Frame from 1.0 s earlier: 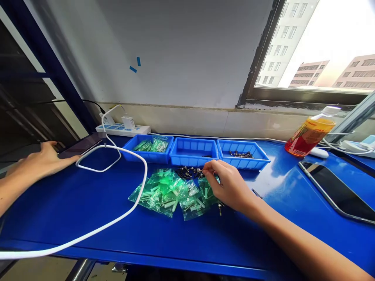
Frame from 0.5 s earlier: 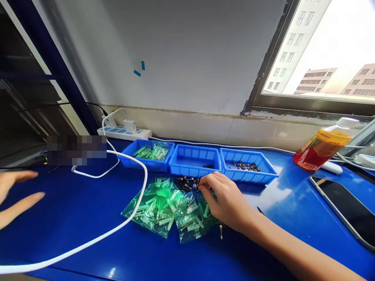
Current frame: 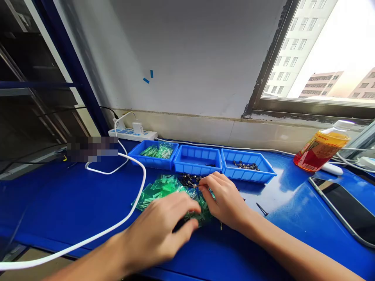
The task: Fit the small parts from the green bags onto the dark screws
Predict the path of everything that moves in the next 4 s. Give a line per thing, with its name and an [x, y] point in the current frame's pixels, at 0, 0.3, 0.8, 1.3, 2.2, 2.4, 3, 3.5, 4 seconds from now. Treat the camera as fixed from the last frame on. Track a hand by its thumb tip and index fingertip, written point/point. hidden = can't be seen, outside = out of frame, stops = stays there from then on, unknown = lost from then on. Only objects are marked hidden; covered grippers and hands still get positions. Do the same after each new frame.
small dark screw with fitting: [199, 187] [204, 179] [200, 180] [200, 184] [202, 177] [202, 177] [196, 182] [198, 180] [198, 178]
left hand: [189, 228]/[194, 218] [198, 183]/[203, 181] [197, 181]/[200, 185] [200, 186]/[203, 189] [199, 178]/[201, 176] [198, 175]/[199, 177] [195, 177]/[194, 187] [197, 184]/[199, 183] [201, 184]/[202, 184]
right hand: [202, 185]/[199, 190] [210, 178]/[207, 184] [206, 181]/[202, 185] [207, 184]/[202, 188] [206, 177]/[204, 189] [204, 179]/[202, 179] [200, 181]/[198, 184] [202, 177]/[201, 187] [204, 179]/[207, 190]

